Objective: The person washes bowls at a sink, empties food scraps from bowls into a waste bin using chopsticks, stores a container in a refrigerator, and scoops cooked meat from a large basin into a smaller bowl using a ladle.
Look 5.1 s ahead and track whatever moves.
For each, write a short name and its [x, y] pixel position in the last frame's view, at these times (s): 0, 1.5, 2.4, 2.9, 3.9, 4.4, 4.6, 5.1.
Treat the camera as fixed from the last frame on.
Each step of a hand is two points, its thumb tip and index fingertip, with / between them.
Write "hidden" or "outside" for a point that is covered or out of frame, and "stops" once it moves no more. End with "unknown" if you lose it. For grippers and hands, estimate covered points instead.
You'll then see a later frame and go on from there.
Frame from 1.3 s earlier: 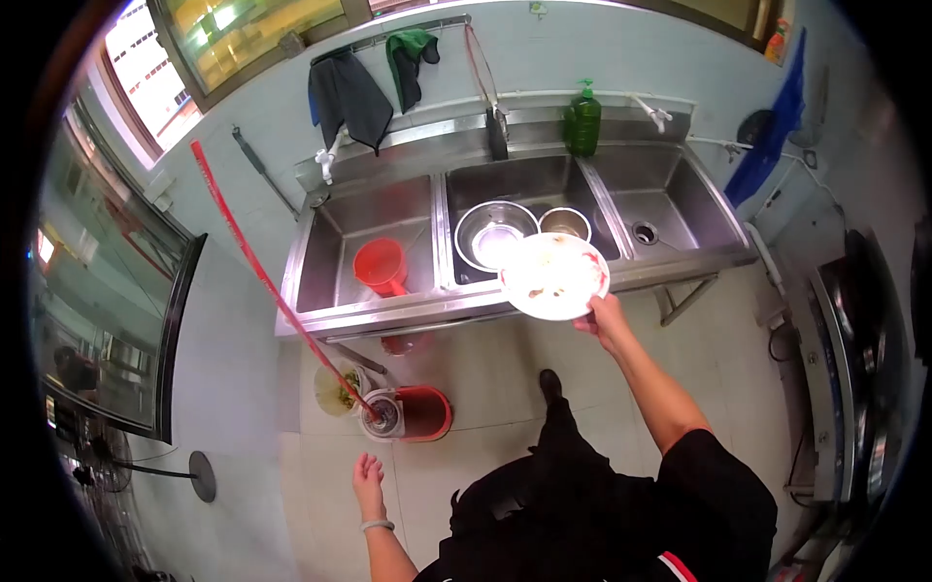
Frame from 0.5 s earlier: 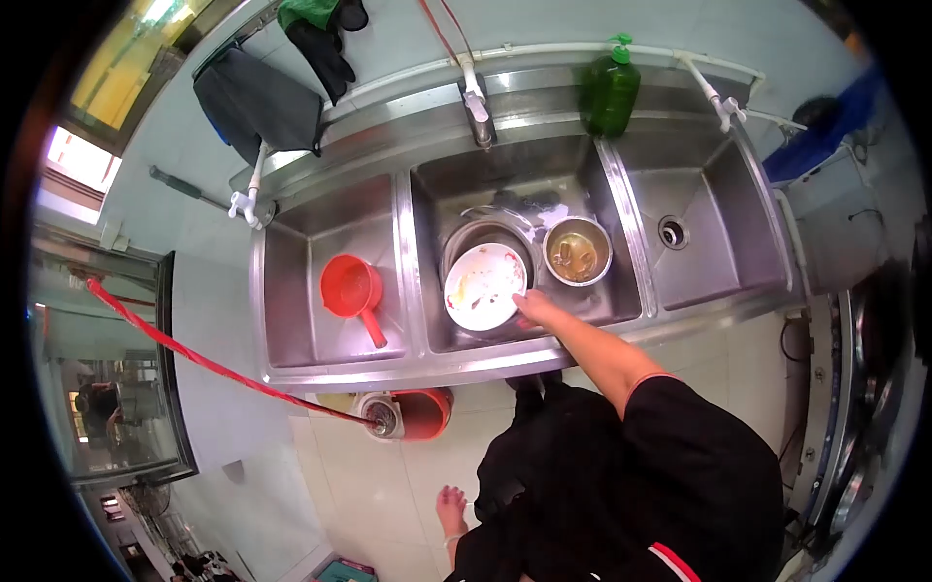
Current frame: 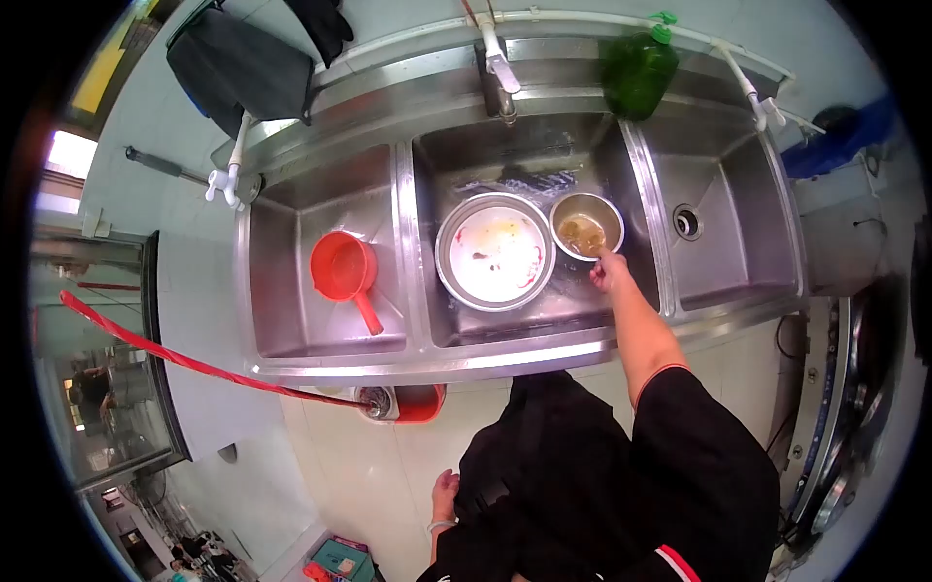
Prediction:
medium steel bowl: [585, 227] [587, 281] [426, 428] [354, 567] [284, 388] [275, 422] [290, 460] [428, 522]
left hand: [455, 477]/[450, 467] [513, 495]/[505, 489] [481, 543]/[476, 536] [376, 576]/[375, 562] [307, 456]/[314, 452] [358, 500]/[362, 495] [339, 507]/[344, 493] [436, 541]/[440, 513]
right hand: [596, 248]/[598, 257] [611, 261]/[597, 242] [471, 422]/[450, 385] [369, 550]/[345, 535] [300, 379]/[302, 382] [299, 418]/[297, 415] [329, 463]/[326, 463] [499, 545]/[485, 546]

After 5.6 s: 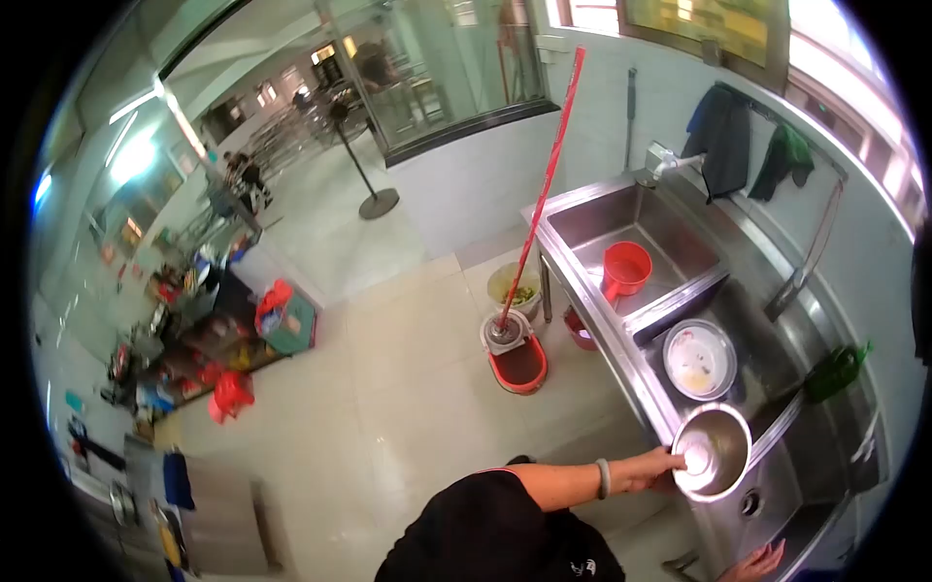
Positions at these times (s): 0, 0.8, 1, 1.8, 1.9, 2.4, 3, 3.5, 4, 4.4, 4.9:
medium steel bowl: [711, 453] [804, 453] [812, 448] [801, 477] [796, 469] [785, 474] [784, 477] [805, 469] [797, 474] [806, 468] [798, 467]
steel wool scrubber: hidden hidden hidden hidden hidden hidden [763, 435] [803, 456] [807, 464] [806, 451] [779, 492]
left hand: [693, 462]/[697, 456] [798, 457]/[792, 460] [805, 459]/[801, 458] [799, 476]/[795, 470] [797, 470]/[792, 461] [786, 487]/[774, 487] [776, 487]/[773, 492] [796, 480]/[796, 473] [790, 483]/[786, 472] [798, 475]/[796, 464] [794, 466]/[783, 453]
right hand: [769, 547]/[784, 542] [873, 442]/[874, 430] [877, 436]/[880, 428] [800, 459]/[799, 453] [799, 468]/[797, 464] [758, 435]/[750, 423] [769, 430]/[762, 424] [800, 461]/[805, 453] [804, 466]/[804, 462] [804, 463]/[806, 454] [787, 473]/[784, 469]

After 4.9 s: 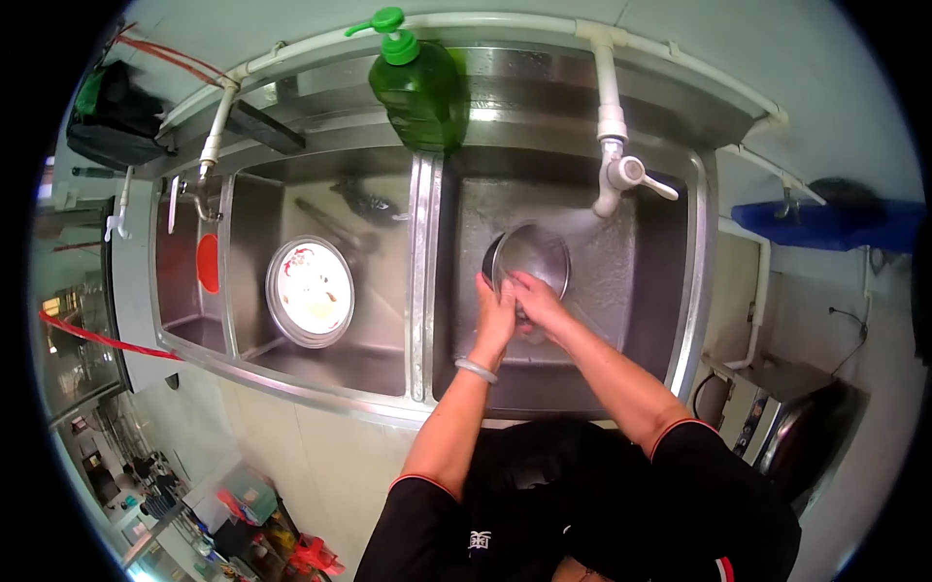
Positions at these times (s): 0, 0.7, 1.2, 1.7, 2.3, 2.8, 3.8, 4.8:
medium steel bowl: [529, 265] [535, 276] [546, 252] [526, 248] [538, 237] [539, 246] [559, 261] [546, 244]
steel wool scrubber: [526, 323] [529, 311] hidden hidden hidden [459, 243] hidden [374, 296]
left hand: [510, 285]/[481, 271] [523, 309]/[518, 291] [513, 245]/[523, 249] [501, 228]/[515, 236] [521, 235]/[527, 244] [519, 235]/[526, 226] [525, 292]/[501, 248] [513, 265]/[512, 238]
right hand: [512, 292]/[512, 278] [529, 297]/[516, 284] [580, 230]/[570, 235] [553, 268]/[553, 252] [571, 246]/[548, 248] [433, 301]/[406, 260] [577, 287]/[573, 274] [571, 269]/[569, 258]

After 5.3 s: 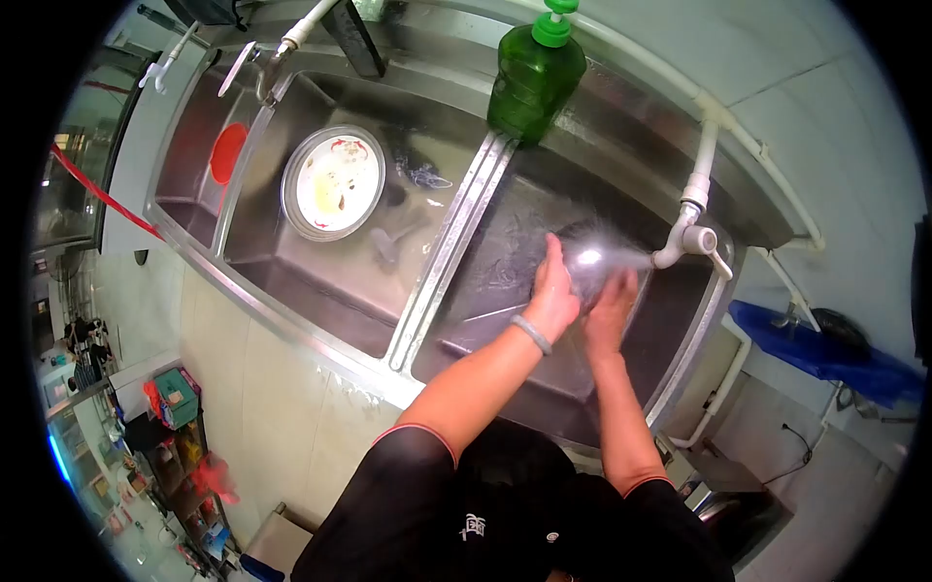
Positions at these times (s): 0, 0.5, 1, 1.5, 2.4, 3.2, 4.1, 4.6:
medium steel bowl: [585, 262] [572, 293] [581, 268] [522, 297] [389, 463] outside outside outside
left hand: [546, 233]/[579, 237] [549, 260]/[560, 280] [583, 328]/[589, 295] [491, 313]/[486, 272] [381, 468]/[346, 441] outside outside outside
right hand: [593, 298]/[617, 265] [608, 261]/[601, 258] [602, 304]/[598, 296] [647, 285]/[676, 265] [539, 350]/[542, 331] [369, 491]/[361, 476] [250, 561]/[250, 557] outside

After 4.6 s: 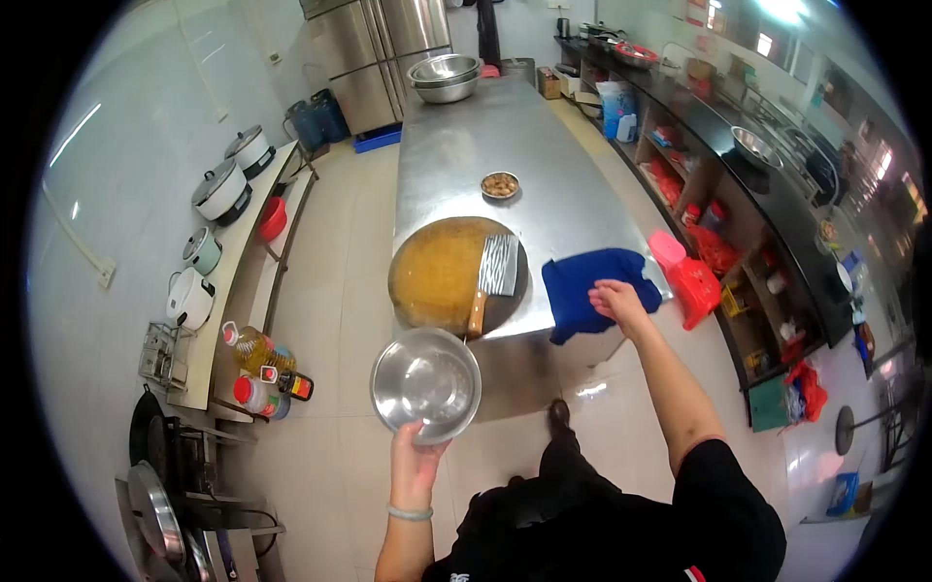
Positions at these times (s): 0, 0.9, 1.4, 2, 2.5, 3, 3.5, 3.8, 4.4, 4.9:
medium steel bowl: [425, 386] [338, 310] [491, 223] [590, 305] [657, 446] [719, 468] [778, 358] [746, 263] [636, 177] [580, 163]
small steel bowl of meat: [499, 186] [501, 184] [529, 173] [621, 295] [687, 459] [731, 500] [797, 412] [808, 333] [768, 206] [717, 145]
left hand: [417, 423]/[419, 407] [344, 338]/[317, 335] [478, 246]/[483, 246] [571, 320]/[576, 314] [635, 460]/[641, 451] [694, 473]/[696, 468] [761, 362]/[757, 359] [734, 276]/[734, 277] [640, 192]/[640, 195] [592, 169]/[592, 177]
right hand: [598, 289]/[594, 284] [512, 184]/[516, 185] [547, 174]/[543, 176] [642, 314]/[635, 309] [690, 485]/[687, 478] [724, 525]/[722, 520] [793, 430]/[790, 426] [808, 349]/[805, 346] [776, 216]/[771, 215] [725, 152]/[722, 152]

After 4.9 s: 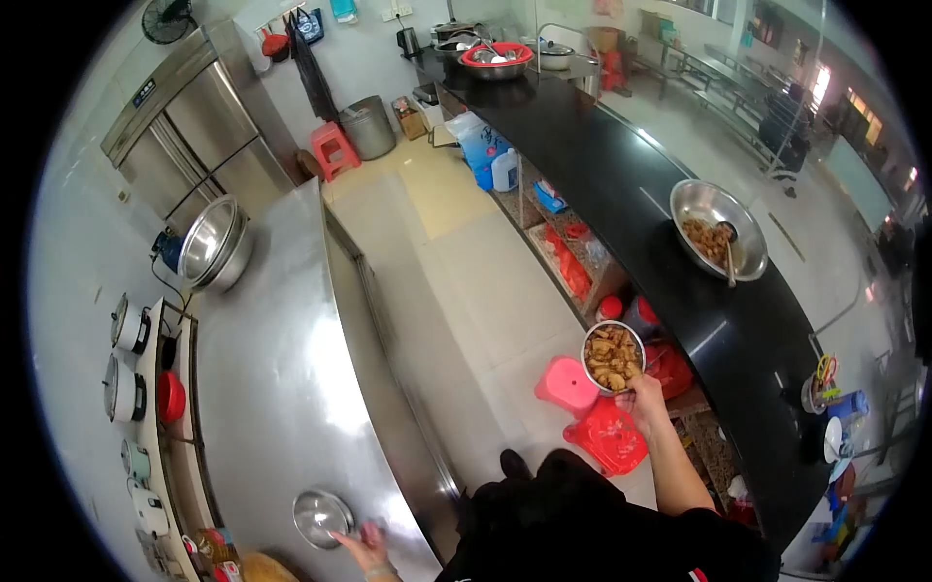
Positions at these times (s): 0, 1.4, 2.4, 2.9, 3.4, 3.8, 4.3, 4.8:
small steel bowl of meat: [613, 356] [399, 93] [418, 69] [419, 69] [419, 69] [397, 73] [342, 93] [302, 115]
shallow steel dish: hidden hidden [506, 48] [508, 48] [477, 23] [407, 62] [343, 93] [301, 115]
left hand: [340, 527]/[352, 519] [378, 89]/[396, 92] [402, 63]/[413, 69] [404, 63]/[415, 70] [403, 66]/[417, 70] [384, 73]/[401, 73] [333, 94]/[341, 98] [293, 116]/[300, 121]
right hand: [631, 381]/[623, 376] [486, 55]/[485, 55] [508, 50]/[509, 52] [510, 49]/[515, 49] [483, 27]/[483, 24] [419, 59]/[419, 55] [356, 86]/[353, 84] [304, 109]/[303, 114]

